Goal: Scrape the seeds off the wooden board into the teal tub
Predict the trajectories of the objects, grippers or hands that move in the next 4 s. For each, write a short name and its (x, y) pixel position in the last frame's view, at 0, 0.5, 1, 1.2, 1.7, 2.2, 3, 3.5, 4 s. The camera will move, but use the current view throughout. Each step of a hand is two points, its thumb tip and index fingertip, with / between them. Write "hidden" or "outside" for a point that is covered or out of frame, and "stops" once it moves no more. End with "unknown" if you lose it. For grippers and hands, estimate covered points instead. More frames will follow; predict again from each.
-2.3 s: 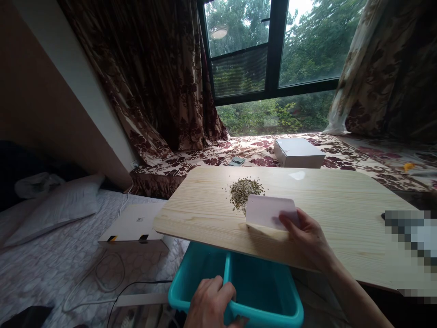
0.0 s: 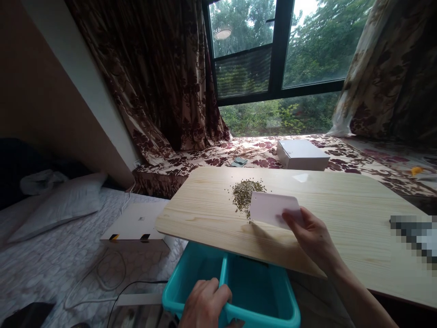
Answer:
white plastic scraper: (275, 210) (275, 213) (277, 232) (279, 215) (271, 215) (289, 214) (277, 211) (275, 215) (280, 221)
right hand: (283, 213)/(282, 212) (284, 216)/(283, 215) (288, 234)/(284, 230) (287, 220)/(285, 216) (281, 220)/(279, 217) (296, 220)/(296, 216) (285, 217)/(283, 214) (284, 220)/(282, 217) (290, 227)/(287, 223)

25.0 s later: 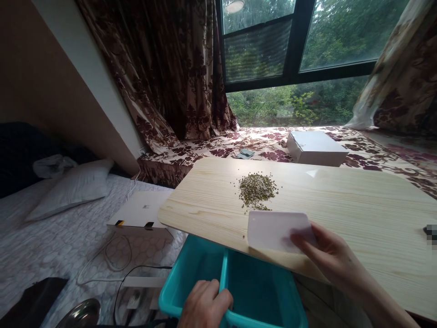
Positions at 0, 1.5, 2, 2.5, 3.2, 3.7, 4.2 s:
white plastic scraper: (280, 231) (280, 212) (281, 214) (282, 215) (291, 220) (280, 210) (278, 215)
right hand: (290, 235)/(287, 233) (290, 216)/(287, 214) (291, 219)/(287, 216) (293, 222)/(288, 219) (301, 231)/(299, 225) (291, 217)/(288, 213) (288, 220)/(285, 217)

